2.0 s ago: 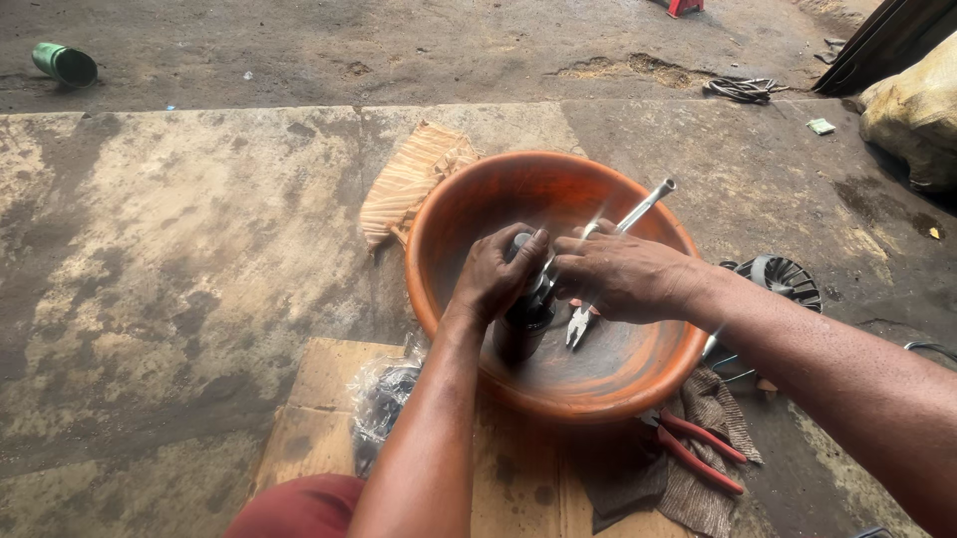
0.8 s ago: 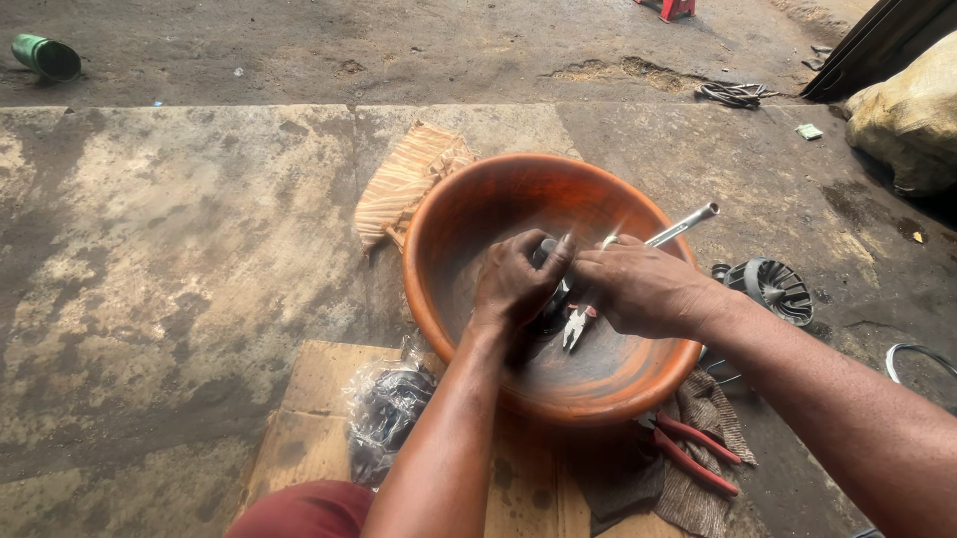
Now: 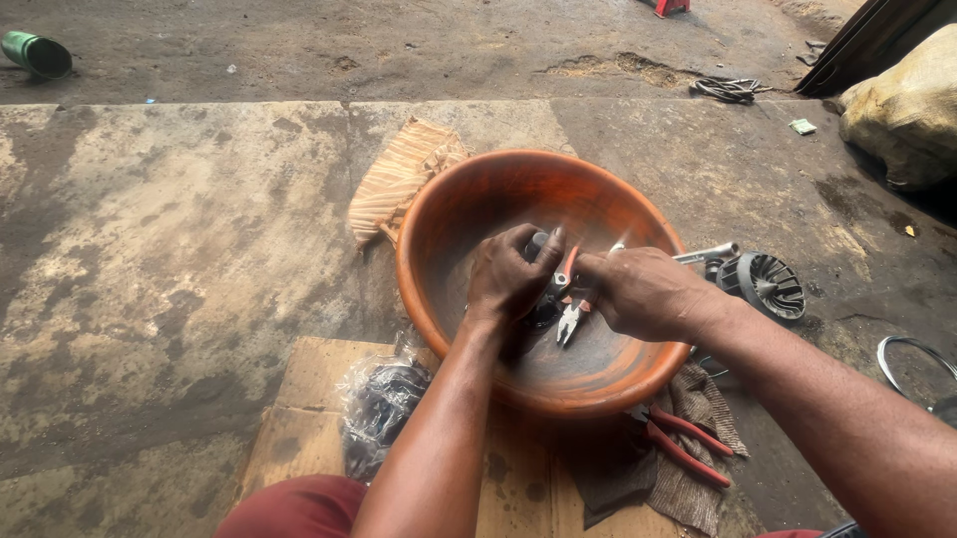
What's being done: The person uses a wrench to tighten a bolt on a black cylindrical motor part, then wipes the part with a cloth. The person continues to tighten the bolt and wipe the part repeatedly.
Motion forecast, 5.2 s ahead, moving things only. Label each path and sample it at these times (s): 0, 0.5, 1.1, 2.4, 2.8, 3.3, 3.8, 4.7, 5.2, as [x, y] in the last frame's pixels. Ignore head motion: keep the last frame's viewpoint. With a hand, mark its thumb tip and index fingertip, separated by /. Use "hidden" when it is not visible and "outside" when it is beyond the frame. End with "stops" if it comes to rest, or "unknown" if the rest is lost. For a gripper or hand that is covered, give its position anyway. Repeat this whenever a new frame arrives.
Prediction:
black cylindrical starter motor: [538, 284] [537, 262] [540, 291] [535, 288] [534, 281] [505, 298] [490, 262] [529, 321] [557, 337]
long silver socket wrench: [695, 256] [730, 332] [662, 237] [663, 240] [676, 269] [716, 303] [623, 448] [681, 440] [750, 328]
short metal socket extension: hidden hidden hidden hidden hidden [592, 249] [641, 332] [647, 356] [613, 329]
left hand: [564, 236]/[546, 256] [556, 222]/[543, 238] [568, 239]/[550, 255] [553, 233]/[539, 249] [549, 232]/[539, 240] [538, 237]/[478, 216] [501, 235]/[479, 227] [478, 263]/[528, 264] [561, 288]/[547, 276]
right hand: [588, 287]/[580, 284] [588, 267]/[587, 274] [581, 285]/[552, 275] [593, 289]/[569, 278] [562, 279]/[568, 263] [603, 255]/[611, 262] [661, 346]/[642, 334] [650, 389]/[616, 320] [617, 367]/[614, 306]

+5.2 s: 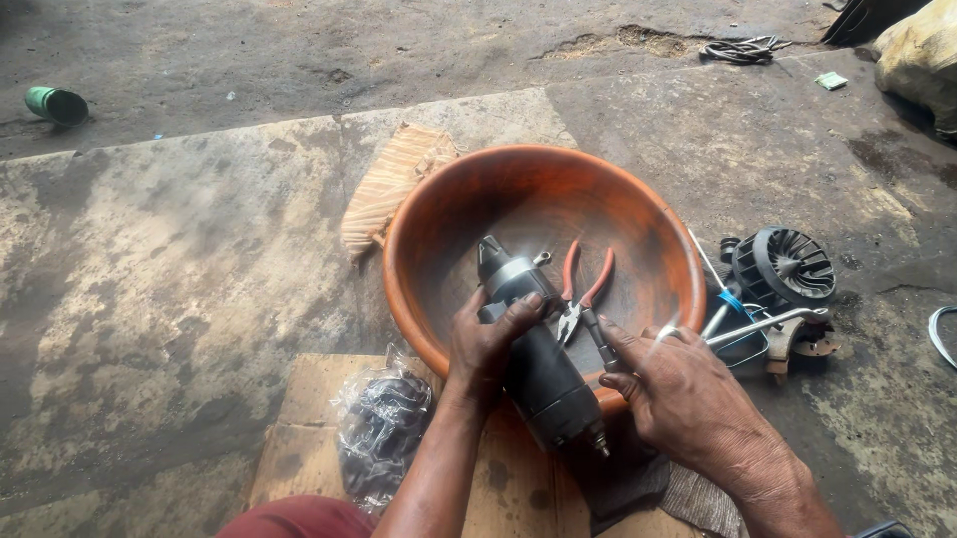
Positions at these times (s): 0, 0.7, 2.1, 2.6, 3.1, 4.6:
black cylindrical starter motor: [538, 351] [529, 350] [526, 352] [527, 353] [523, 343] [524, 336]
long silver socket wrench: [748, 329] [610, 340] [733, 324] [595, 411] [748, 326] [762, 326]
short metal socket extension: [598, 338] [582, 313] [571, 341] [582, 318] [576, 335] [597, 340]
left hand: [534, 300]/[528, 285] [485, 295]/[530, 283] [537, 291]/[522, 280] [475, 286]/[533, 275] [504, 279]/[512, 272] [483, 269]/[509, 265]
right hand: [604, 379]/[599, 313] [634, 313]/[609, 359] [588, 401]/[568, 369] [635, 340]/[577, 343] [586, 372]/[586, 330] [609, 375]/[606, 338]

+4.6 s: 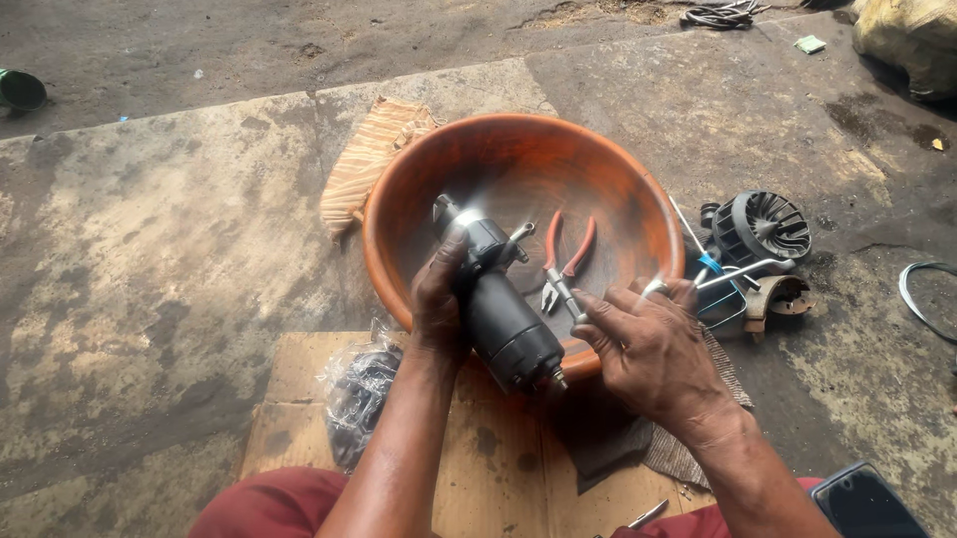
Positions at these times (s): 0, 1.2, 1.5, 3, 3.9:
black cylindrical starter motor: [499, 302] [510, 313] [509, 313] [505, 314] [464, 303]
long silver socket wrench: [725, 278] [719, 309] [727, 297] [576, 329] [674, 300]
short metal socket extension: [570, 302] [560, 314] [564, 308] [549, 303] [567, 303]
left hand: [455, 236]/[483, 233] [491, 263]/[510, 253] [470, 256]/[511, 256] [493, 251]/[485, 255] [391, 266]/[462, 230]
right hand: [582, 334]/[579, 300] [563, 347]/[563, 320] [567, 352]/[571, 322] [571, 334]/[567, 321] [582, 337]/[586, 335]

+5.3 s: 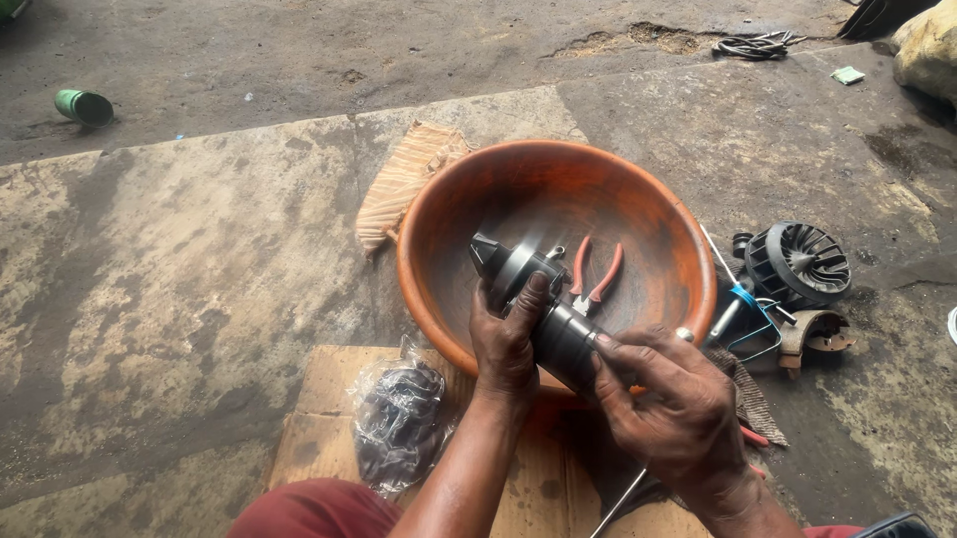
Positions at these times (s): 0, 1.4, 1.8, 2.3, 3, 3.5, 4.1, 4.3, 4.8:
black cylindrical starter motor: [544, 311] [554, 316] [559, 332] [481, 291] [458, 288] [467, 292] [475, 302] [495, 293] [567, 352]
silver offset ring spanner: [553, 254] [553, 254] [553, 254] [553, 254] [553, 254] [555, 264] [557, 274] [559, 235] [645, 181]
left hand: [539, 280]/[518, 261] [545, 283]/[527, 273] [546, 282]/[548, 277] [408, 247]/[427, 233] [378, 241]/[404, 222] [390, 255]/[430, 235] [397, 259]/[430, 240] [438, 251]/[469, 242] [522, 278]/[542, 270]
right hand: [599, 368]/[606, 345] [600, 333]/[614, 312] [593, 335]/[603, 341] [584, 334]/[588, 326] [543, 308]/[528, 281] [537, 316]/[520, 263] [537, 315]/[518, 289] [552, 269]/[522, 249] [555, 296]/[533, 292]

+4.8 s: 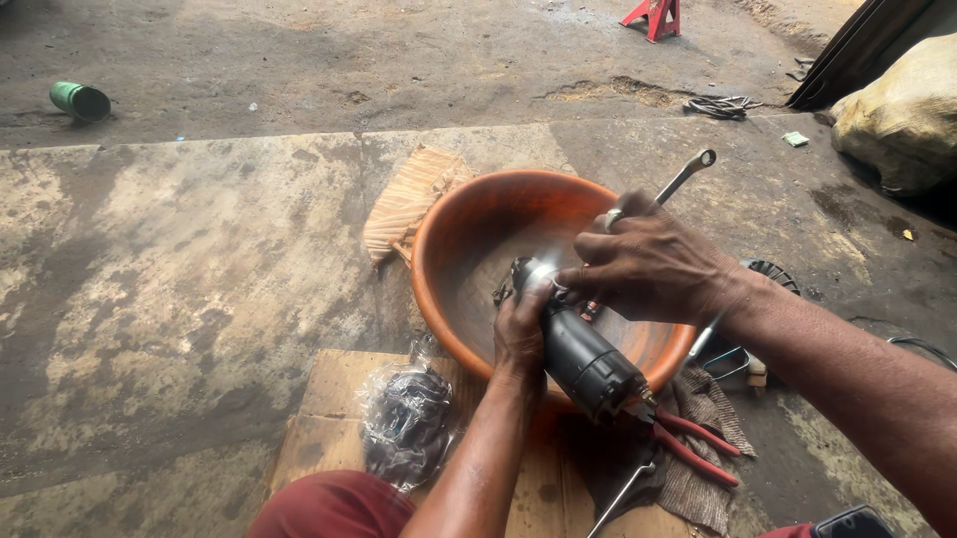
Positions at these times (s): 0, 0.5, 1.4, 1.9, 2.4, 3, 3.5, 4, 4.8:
silver offset ring spanner: [665, 191] [668, 194] [619, 216] [713, 326] [678, 199] [675, 294] [639, 209] [660, 207] [685, 242]
right hand: [577, 288]/[559, 284] [588, 287]/[589, 275] [569, 292]/[628, 301] [568, 301]/[566, 302] [596, 298]/[611, 303] [578, 310]/[581, 307] [577, 294]/[616, 303] [592, 274]/[618, 288] [556, 317]/[621, 289]

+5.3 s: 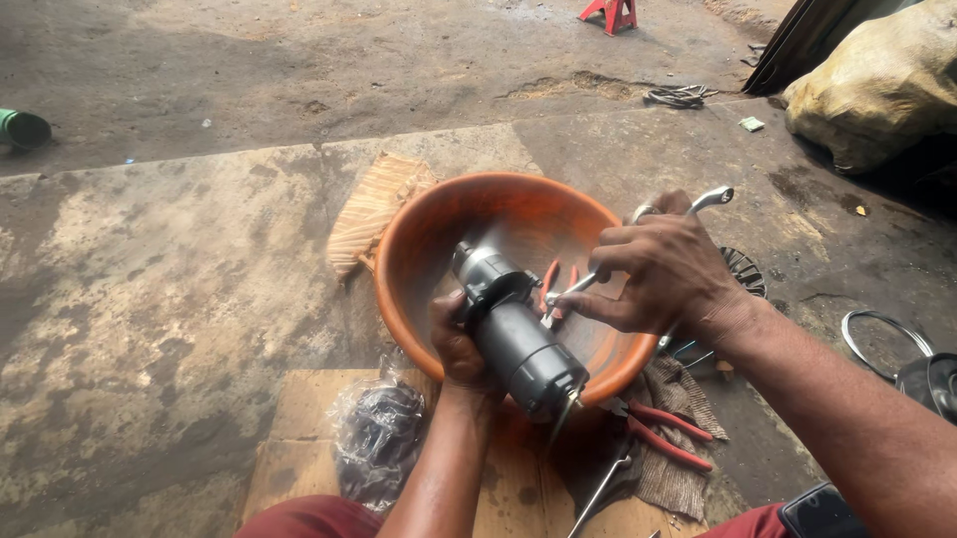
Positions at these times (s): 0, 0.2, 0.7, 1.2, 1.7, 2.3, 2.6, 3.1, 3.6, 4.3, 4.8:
black cylindrical starter motor: [516, 335] [520, 332] [518, 334] [506, 345] [475, 316] [498, 310] [516, 293] [514, 316] [530, 299] [530, 298] [555, 296]
silver offset ring spanner: [636, 247] [623, 234] [624, 228] [621, 272] [592, 507] [581, 513] stops
dark grey cloth: [598, 463] [598, 463] [598, 463] [598, 463] [598, 463] [685, 378] [531, 361] [614, 339] [539, 367] [557, 355] [607, 459]
left hand: [452, 290]/[506, 264] [457, 291]/[517, 265] [456, 290]/[515, 266] [443, 301]/[514, 275] [412, 285]/[461, 231] [443, 291]/[471, 251] [497, 310]/[503, 251] [480, 302]/[495, 240] [520, 309]/[511, 240] [537, 301]/[501, 229] [507, 324]/[559, 256]
right hand: [564, 306]/[613, 286] [550, 312]/[605, 285] [560, 300]/[601, 276] [541, 299]/[592, 295] [602, 483]/[623, 480] [739, 377]/[690, 359] [534, 386]/[569, 304] [607, 410]/[598, 372] [534, 366]/[566, 324] [533, 388]/[580, 339] [545, 411]/[537, 366]

